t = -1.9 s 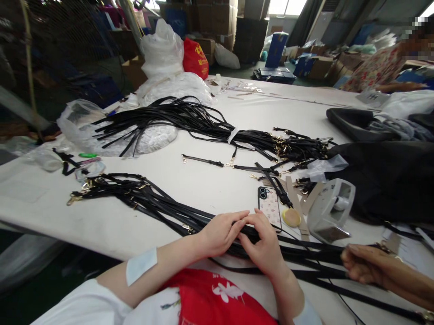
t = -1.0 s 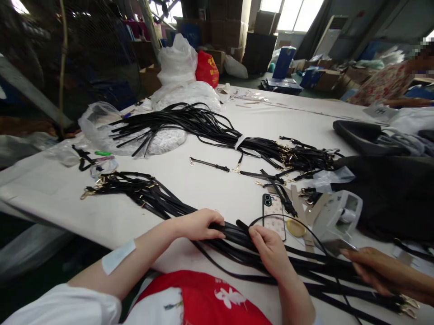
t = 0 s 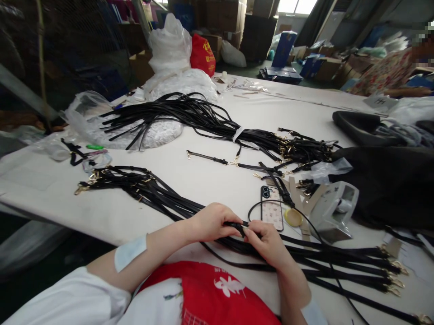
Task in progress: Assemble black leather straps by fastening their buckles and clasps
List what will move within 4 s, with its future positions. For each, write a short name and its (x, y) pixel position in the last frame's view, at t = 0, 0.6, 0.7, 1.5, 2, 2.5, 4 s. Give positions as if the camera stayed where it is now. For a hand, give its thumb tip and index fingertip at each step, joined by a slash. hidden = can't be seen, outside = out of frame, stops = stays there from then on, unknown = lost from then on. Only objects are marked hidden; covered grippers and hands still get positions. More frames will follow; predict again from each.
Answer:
black leather strap with gold buckle and clasps: (241, 228) (243, 231) (244, 231) (245, 225) (244, 226) (234, 219) hidden
left hand: (239, 235)/(243, 229) (245, 239)/(251, 229) (246, 238)/(252, 228) (247, 234)/(250, 223) (230, 225)/(230, 217) (114, 158)/(111, 163) (227, 216)/(233, 208)
right hand: (244, 230)/(247, 245) (248, 231)/(247, 245) (247, 230)/(248, 245) (249, 228)/(249, 240) (248, 234)/(248, 223) (248, 226)/(245, 223) (241, 151)/(242, 153)

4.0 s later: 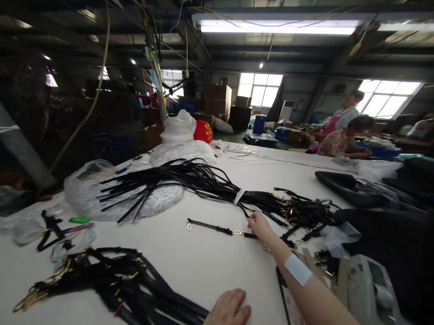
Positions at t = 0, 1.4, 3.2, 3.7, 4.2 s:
long black leather strap: (227, 199) outside hidden outside outside
short black buckle strap with gold clasp: (210, 226) (210, 226) (210, 238) (174, 315) outside
left hand: outside/(251, 311) outside (234, 239)/(231, 238) (211, 268)/(206, 285) (200, 271)/(199, 291)
right hand: (248, 219)/(248, 219) outside unknown

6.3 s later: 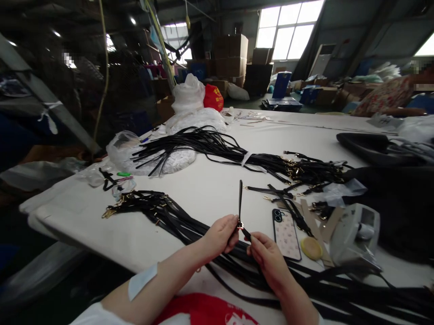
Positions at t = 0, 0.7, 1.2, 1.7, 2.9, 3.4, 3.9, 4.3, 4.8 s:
long black leather strap: (252, 240) (272, 236) (272, 235) (272, 239) (265, 248) (263, 237) (262, 253) (258, 247) (258, 246)
short black buckle strap with gold clasp: (226, 240) (239, 236) (240, 236) (239, 236) (239, 248) (235, 230) (243, 235) (233, 239) (233, 237)
left hand: (239, 214)/(238, 229) (248, 237)/(246, 243) (250, 238)/(246, 242) (249, 238)/(245, 242) (257, 254)/(255, 248) (252, 240)/(250, 235) (256, 238)/(259, 238) (247, 215)/(253, 227) (253, 253)/(252, 247)
right hand: (252, 237)/(245, 240) (272, 236)/(261, 231) (266, 235)/(258, 231) (265, 238)/(258, 234) (266, 235)/(264, 251) (273, 232)/(270, 247) (247, 249)/(252, 242) (256, 252)/(257, 248) (261, 241)/(258, 257)

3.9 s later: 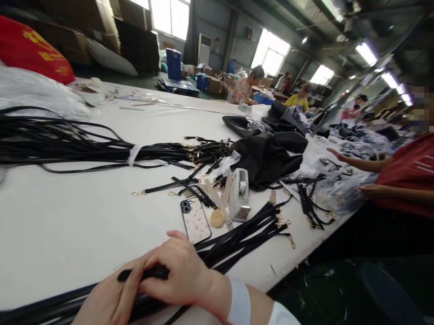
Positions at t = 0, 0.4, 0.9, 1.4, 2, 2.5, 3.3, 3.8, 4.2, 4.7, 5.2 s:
long black leather strap: (163, 274) (150, 278) (151, 275) (151, 274) (157, 277) (155, 276) (154, 285) (153, 283) hidden hidden hidden
short black buckle strap with gold clasp: (125, 277) (97, 305) (102, 297) (72, 304) (102, 307) (87, 309) (111, 317) hidden hidden hidden hidden
left hand: (146, 267)/(159, 256) (115, 251)/(144, 252) (141, 294)/(143, 282) (116, 291)/(122, 278) (137, 300)/(139, 285) (133, 301)/(139, 281) (146, 308)/(151, 287) unknown
right hand: (137, 289)/(146, 273) (149, 285)/(148, 280) (151, 267)/(155, 287) (150, 277)/(155, 294) (154, 278)/(165, 297) (152, 275)/(165, 287) (144, 295)/(153, 303) (147, 300)/(141, 291) (151, 294)/(140, 289) (181, 178)/(180, 179) (185, 172)/(187, 174)

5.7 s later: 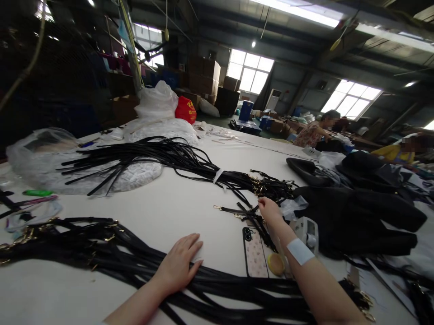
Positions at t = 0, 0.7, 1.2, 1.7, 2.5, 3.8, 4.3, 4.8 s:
long black leather strap: (220, 180) (221, 178) (194, 238) (221, 258) (267, 291) (259, 317) hidden hidden
short black buckle strap with gold clasp: (236, 211) (236, 211) (236, 211) (236, 211) (236, 211) (236, 211) (234, 211) (207, 202)
left hand: (198, 259)/(202, 244) (198, 258)/(203, 241) (211, 294)/(206, 301) unknown
right hand: (257, 203)/(258, 202) (246, 204)/(245, 205) (290, 299)/(290, 303) unknown

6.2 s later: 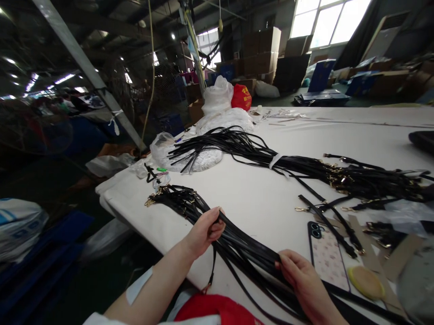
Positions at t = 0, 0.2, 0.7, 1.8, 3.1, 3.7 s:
long black leather strap: (277, 257) (282, 258) (280, 256) (280, 254) (304, 256) (307, 263)
short black buckle strap with gold clasp: (215, 248) (216, 251) (219, 242) (224, 246) (266, 251) (272, 256)
left hand: (219, 208)/(219, 222) (228, 211)/(224, 223) (218, 195)/(221, 208) (232, 205)/(233, 216) (279, 253)/(273, 260) (286, 262)/(281, 264)
right hand: (279, 255)/(277, 267) (282, 254)/(278, 265) (282, 254)/(277, 263) (283, 253)/(277, 261) (303, 253)/(292, 248) (305, 260)/(296, 253)

